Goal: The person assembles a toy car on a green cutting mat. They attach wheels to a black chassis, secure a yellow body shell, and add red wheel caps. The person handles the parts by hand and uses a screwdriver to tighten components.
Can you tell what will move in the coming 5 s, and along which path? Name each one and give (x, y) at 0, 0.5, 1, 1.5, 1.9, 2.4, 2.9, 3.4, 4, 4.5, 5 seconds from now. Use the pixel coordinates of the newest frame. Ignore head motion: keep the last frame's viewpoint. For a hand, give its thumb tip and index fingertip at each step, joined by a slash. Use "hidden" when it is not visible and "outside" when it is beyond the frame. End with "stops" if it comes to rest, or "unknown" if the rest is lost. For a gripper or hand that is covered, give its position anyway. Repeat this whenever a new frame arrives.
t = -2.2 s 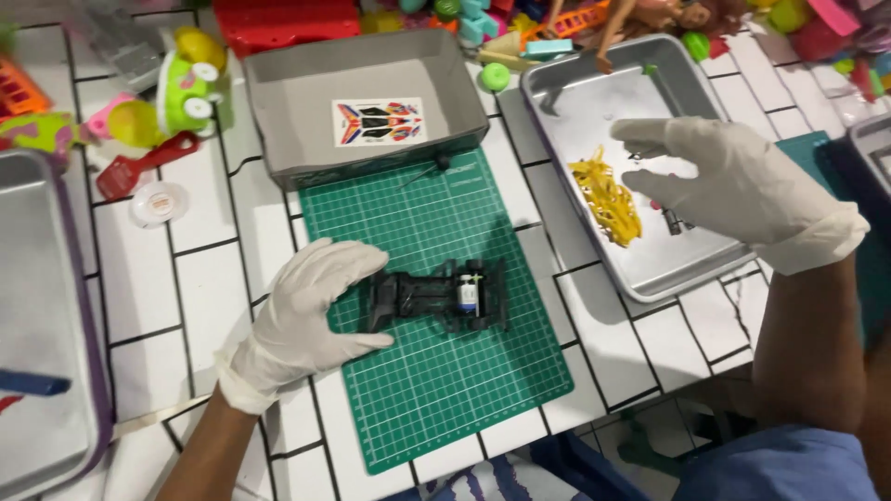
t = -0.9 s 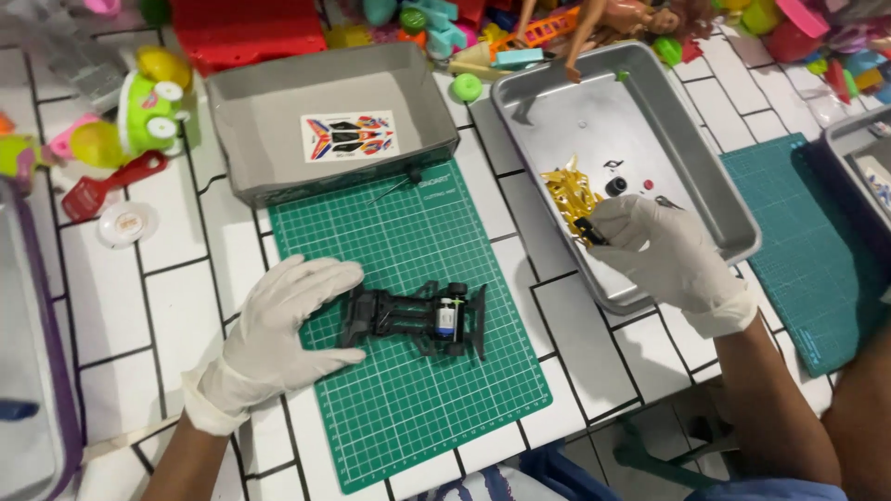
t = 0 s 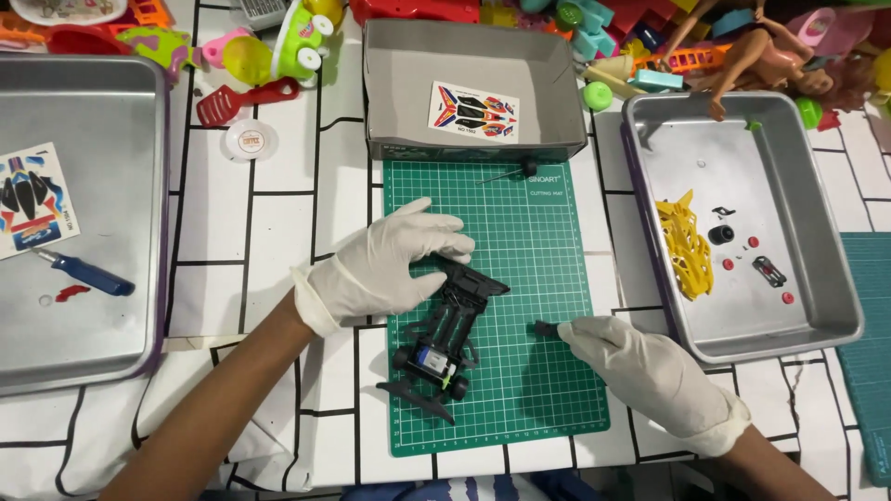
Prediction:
black toy car chassis: (445, 334) (473, 356) (469, 355) (472, 360) (478, 357) (475, 356) (487, 364) (491, 364) (530, 370) (541, 380) (517, 343)
small black gear cover: (546, 330) (465, 307) (467, 310) (472, 307) (480, 305) hidden hidden hidden hidden hidden hidden
left hand: (440, 277)/(476, 251) (447, 295)/(459, 273) (442, 293)/(438, 277) (460, 309)/(453, 313) (472, 311)/(465, 309) (466, 312)/(465, 313) (485, 326)/(498, 321) (486, 327)/(494, 326) (515, 381)/(511, 334) (530, 387)/(540, 361) (496, 314)/(491, 341)
right hand: (616, 334)/(578, 319) (490, 323)/(486, 309) (500, 322)/(489, 316) (493, 323)/(484, 313) (495, 323)/(490, 313) (535, 302)/(534, 300) (510, 333)/(509, 328) (513, 327)/(518, 337) (544, 371)/(544, 349) (562, 392)/(550, 366) (540, 323)/(540, 323)

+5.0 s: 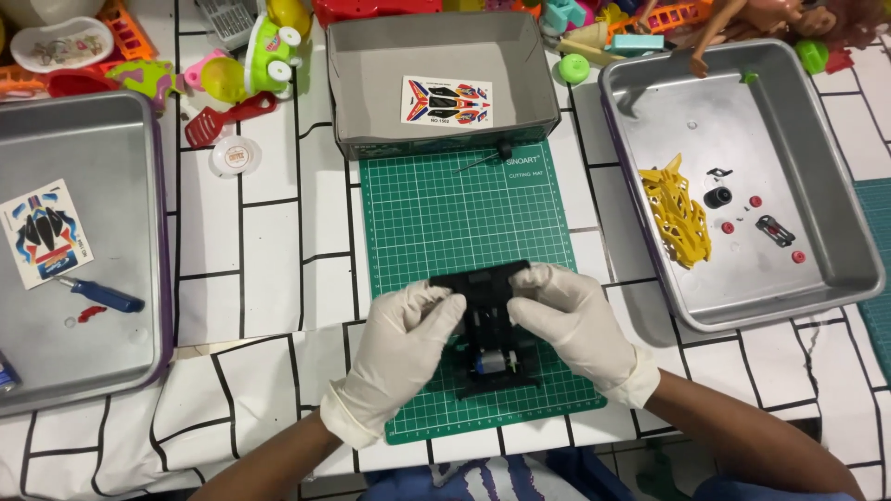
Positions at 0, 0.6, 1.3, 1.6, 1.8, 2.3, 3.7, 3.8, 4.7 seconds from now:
black toy car chassis: (489, 327) (454, 277) (436, 275) (464, 273) (450, 273) (425, 270) (489, 285) (490, 286) (506, 317)
black wheel with metal axle: (503, 150) (503, 150) (495, 172) (508, 207) (485, 229) hidden (438, 241) (438, 242) (445, 286)
left hand: (462, 300)/(460, 326) (415, 243)/(421, 208) (407, 246)/(411, 220) (426, 274)/(417, 256) (420, 276)/(402, 271) (422, 278)/(421, 269) (448, 284)/(451, 257) (451, 280)/(453, 252) (456, 323)/(458, 298)
right hand: (512, 306)/(510, 305) (596, 200)/(594, 163) (495, 184)/(492, 155) (505, 216)/(506, 172) (491, 223)/(483, 212) (498, 262)/(454, 246) (450, 244)/(436, 226) (450, 245)/(436, 228) (452, 277)/(422, 268)

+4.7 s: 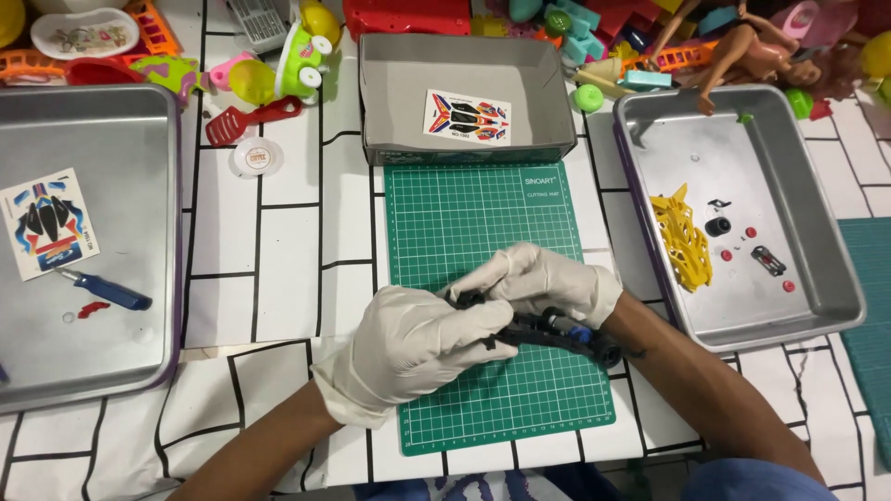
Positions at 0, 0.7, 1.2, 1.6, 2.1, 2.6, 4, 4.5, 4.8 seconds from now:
black toy car chassis: (540, 330) (540, 299) (521, 268) (516, 259) (495, 249) (467, 244) (466, 238) (483, 242) (485, 247)
black wheel with metal axle: (469, 298) (488, 257) (466, 262) (462, 259) (457, 256) hidden hidden hidden hidden
black wheel: (717, 225) (717, 225) (717, 225) (717, 225) (717, 225) (717, 225) (717, 225) (733, 222) (743, 219)
left hand: (496, 333)/(502, 308) (481, 325)/(478, 297) (456, 296)/(446, 278) (471, 282)/(459, 259) (462, 287)/(444, 259) (450, 281)/(442, 264) (443, 270)/(439, 249) (455, 275)/(477, 267) (471, 318)/(489, 278)
right hand: (480, 288)/(451, 279) (500, 252)/(465, 252) (474, 259)/(458, 248) (478, 265)/(458, 246) (460, 269)/(455, 241) (458, 272)/(447, 263) (487, 283)/(457, 249) (741, 232)/(714, 223) (736, 226)/(729, 218)

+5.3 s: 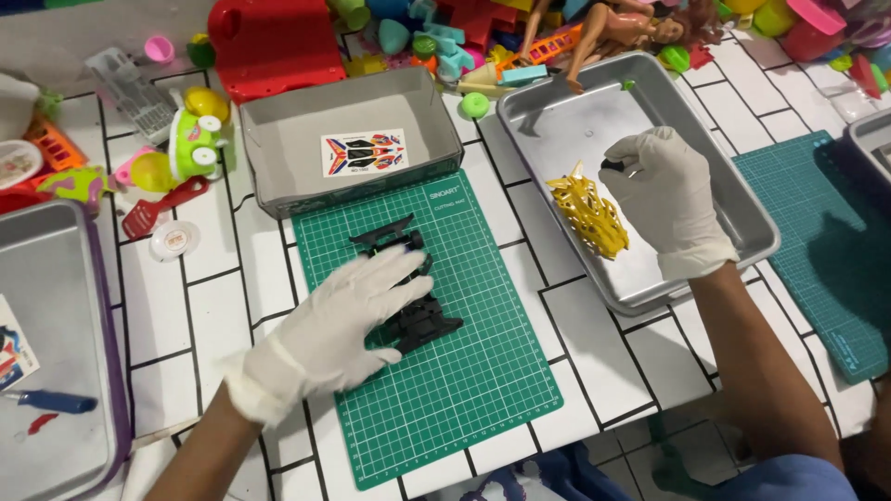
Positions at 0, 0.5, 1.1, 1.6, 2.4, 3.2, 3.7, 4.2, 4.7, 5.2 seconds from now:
black toy car chassis: (411, 295) (411, 310) (414, 308) (410, 307) (379, 295) (351, 245) (421, 277) (417, 273) (411, 282) (407, 287)
black wheel: (613, 164) (448, 268) (429, 274) (428, 279) (416, 265) hidden hidden hidden hidden hidden
black slotted battery clip: (677, 211) (677, 211) (677, 211) (677, 211) (677, 211) (677, 211) (691, 191) (668, 199) (434, 255) (412, 270)
left hand: (398, 360)/(431, 282) (417, 367)/(408, 283) (426, 364)/(391, 289) (426, 327)/(392, 288) (365, 342)/(347, 254) (369, 305)/(290, 243) (407, 341)/(411, 291) (377, 297)/(372, 240) (376, 303)/(368, 249) (376, 302)/(371, 248)
right hand: (606, 179)/(607, 159) (448, 276)/(438, 255) (432, 282)/(424, 268) (429, 283)/(423, 272) (411, 333)/(406, 256) (448, 315)/(452, 211) (690, 196)/(684, 187) (678, 208)/(678, 209) (427, 261)/(415, 252) (409, 275)/(395, 269)

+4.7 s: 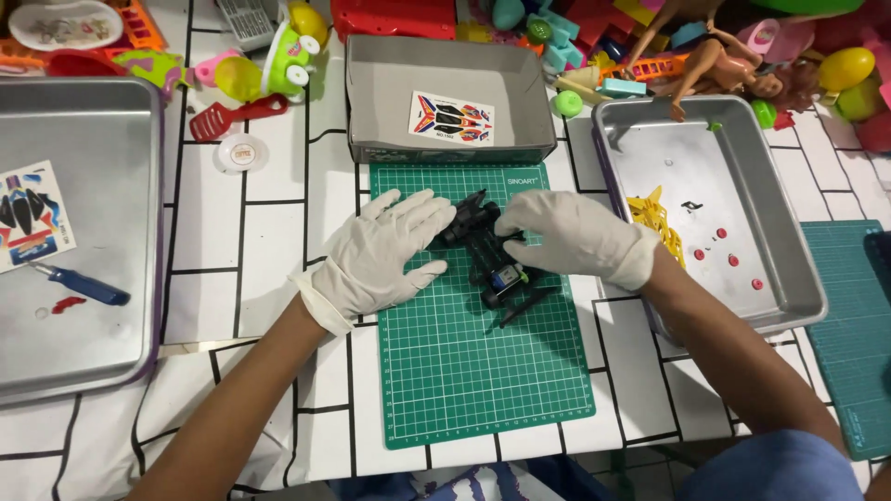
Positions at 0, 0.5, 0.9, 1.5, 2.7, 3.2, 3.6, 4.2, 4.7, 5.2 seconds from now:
black toy car chassis: (490, 257) (487, 262) (484, 270) (488, 254) (485, 246) (512, 261) (504, 262) (484, 280) (479, 281) (489, 270)
yellow car body shell: (654, 223) (654, 223) (654, 223) (654, 223) (654, 223) (654, 223) (724, 203) (498, 259) (490, 268) (492, 256)
black slotted battery clip: (510, 238) (482, 247) (473, 256) (488, 247) hidden hidden hidden hidden hidden hidden
left hand: (448, 270)/(451, 215) (448, 269)/(452, 215) (456, 261)/(456, 219) (458, 262)/(449, 220) (459, 265)/(452, 226) (477, 302)/(481, 224) (467, 313)/(477, 208) (466, 335)/(465, 239) (457, 338)/(468, 247) (466, 321)/(478, 246)
right hand: (510, 242)/(499, 230) (487, 250)/(474, 242) (482, 255)/(469, 249) (484, 262)/(503, 235) (478, 258)/(506, 235) (673, 224)/(668, 170) (758, 187)/(764, 165) (524, 230)/(537, 214) (514, 251)/(532, 230) (517, 244)/(539, 226)

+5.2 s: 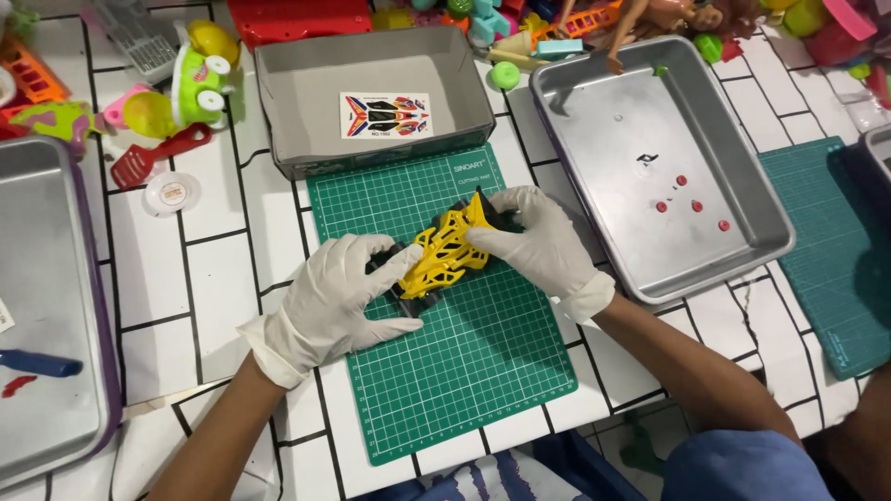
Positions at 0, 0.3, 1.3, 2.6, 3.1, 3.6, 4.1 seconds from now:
black toy car chassis: (439, 267) (473, 225) (403, 290) (415, 274) (414, 274) (409, 266) (398, 288)
yellow car body shell: (445, 250) (457, 249) (436, 321) (431, 305) (434, 306) (432, 288) (429, 306)
small black body latch: (646, 159) (646, 159) (646, 159) (436, 291) hidden hidden hidden
left hand: (424, 324)/(421, 246) (432, 318)/(410, 244) (428, 299)/(420, 258) (408, 285)/(395, 262) (402, 281)/(393, 264) (406, 284)/(381, 251) (409, 296)/(389, 276)
right hand: (461, 236)/(484, 212) (471, 258)/(498, 188) (424, 309)/(405, 279) (463, 266)/(428, 262) (441, 262)/(427, 274) (459, 289)/(427, 264) (429, 291)/(389, 240)

